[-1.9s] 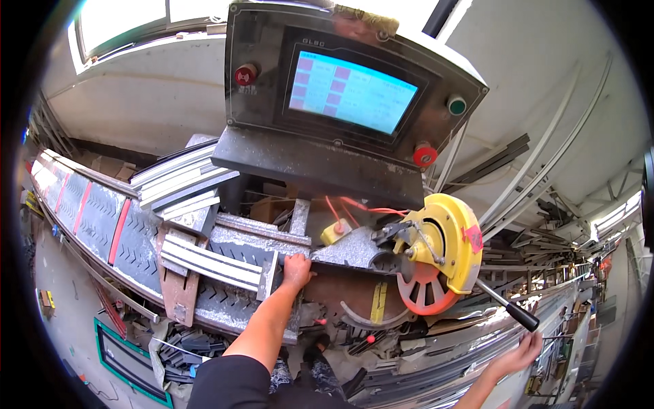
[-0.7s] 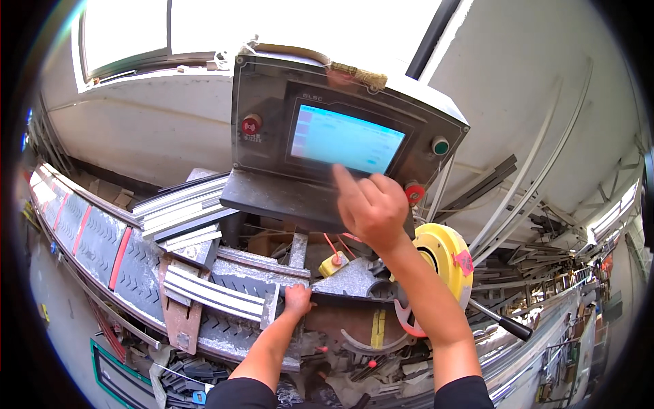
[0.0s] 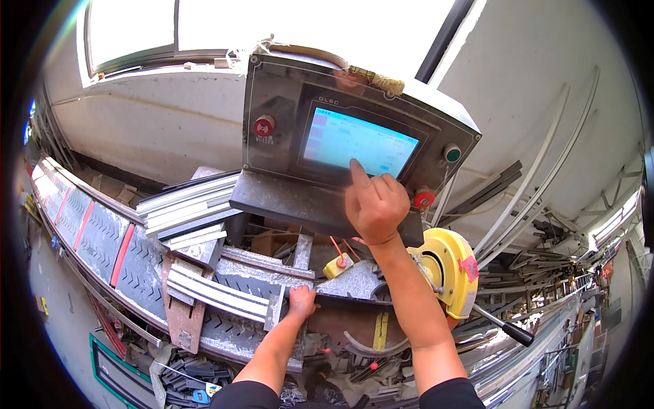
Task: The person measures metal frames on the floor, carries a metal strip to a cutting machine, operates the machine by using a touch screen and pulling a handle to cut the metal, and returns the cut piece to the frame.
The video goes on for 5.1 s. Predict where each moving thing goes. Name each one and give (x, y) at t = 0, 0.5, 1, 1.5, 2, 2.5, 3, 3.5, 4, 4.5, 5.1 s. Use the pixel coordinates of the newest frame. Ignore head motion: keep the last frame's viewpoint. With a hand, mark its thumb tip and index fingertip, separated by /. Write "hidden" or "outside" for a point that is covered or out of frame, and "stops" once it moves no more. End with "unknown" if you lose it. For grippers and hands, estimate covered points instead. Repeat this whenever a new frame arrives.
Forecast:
right hand: (357, 184)/(354, 160) (357, 181)/(353, 156) (352, 186)/(342, 159) (367, 198)/(361, 174) (381, 191)/(380, 161) (372, 198)/(366, 174) (375, 193)/(374, 168) (380, 186)/(385, 156) (358, 194)/(347, 166) (358, 183)/(355, 158) (350, 180)/(348, 148)

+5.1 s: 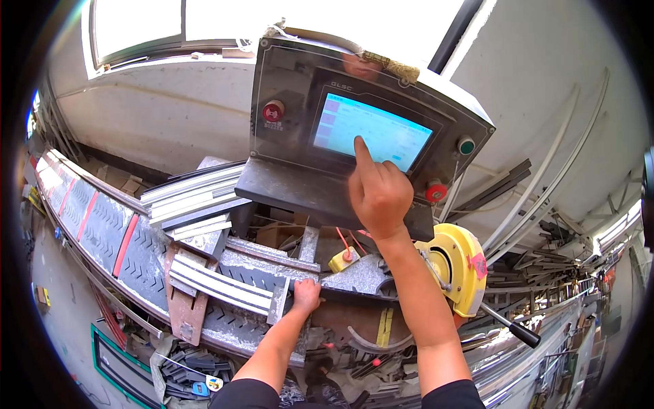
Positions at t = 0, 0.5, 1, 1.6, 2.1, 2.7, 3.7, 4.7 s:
dark grey metal strip: (347, 296) (348, 295) (347, 295) (348, 295) (347, 296) (349, 295) (333, 286) (336, 287)
yellow chop saw head with handle: (459, 270) (459, 270) (459, 270) (459, 270) (459, 270) (452, 280) (405, 305) (403, 306)
left hand: (323, 300)/(317, 289) (323, 300)/(318, 289) (322, 300)/(316, 288) (324, 300)/(318, 288) (322, 300)/(316, 288) (320, 299)/(315, 288) (308, 291)/(302, 280) (316, 292)/(310, 272)
right hand: (361, 170)/(361, 137) (359, 177)/(356, 153) (375, 188)/(368, 161) (401, 189)/(398, 169) (398, 188)/(398, 174) (503, 335)/(503, 336) (408, 384)/(412, 387) (398, 382)/(401, 384)

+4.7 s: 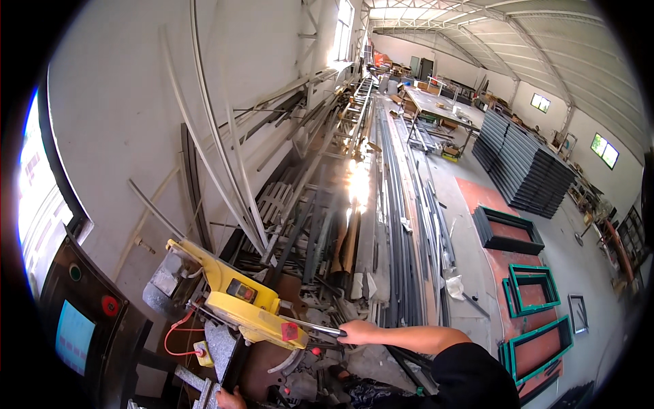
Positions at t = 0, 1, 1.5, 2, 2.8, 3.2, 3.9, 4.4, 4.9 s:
dark grey metal strip: (236, 366) (238, 364) (288, 384) (310, 398) outside outside (538, 400) (535, 359) (562, 329)
yellow chop saw head with handle: (255, 320) (241, 305) (199, 304) (210, 286) hidden hidden hidden hidden hidden
left hand: (238, 386)/(219, 384) (239, 388)/(227, 390) outside outside (418, 404)/(419, 405) (488, 405)/(489, 401) (534, 389)/(533, 384) (531, 358)/(528, 352) (560, 327)/(558, 323)
right hand: (338, 340)/(345, 335) (327, 319)/(338, 311) (244, 268)/(262, 254) (214, 269)/(210, 265) (330, 392)/(323, 392) outside outside (547, 389)/(544, 389) (573, 349)/(571, 349)

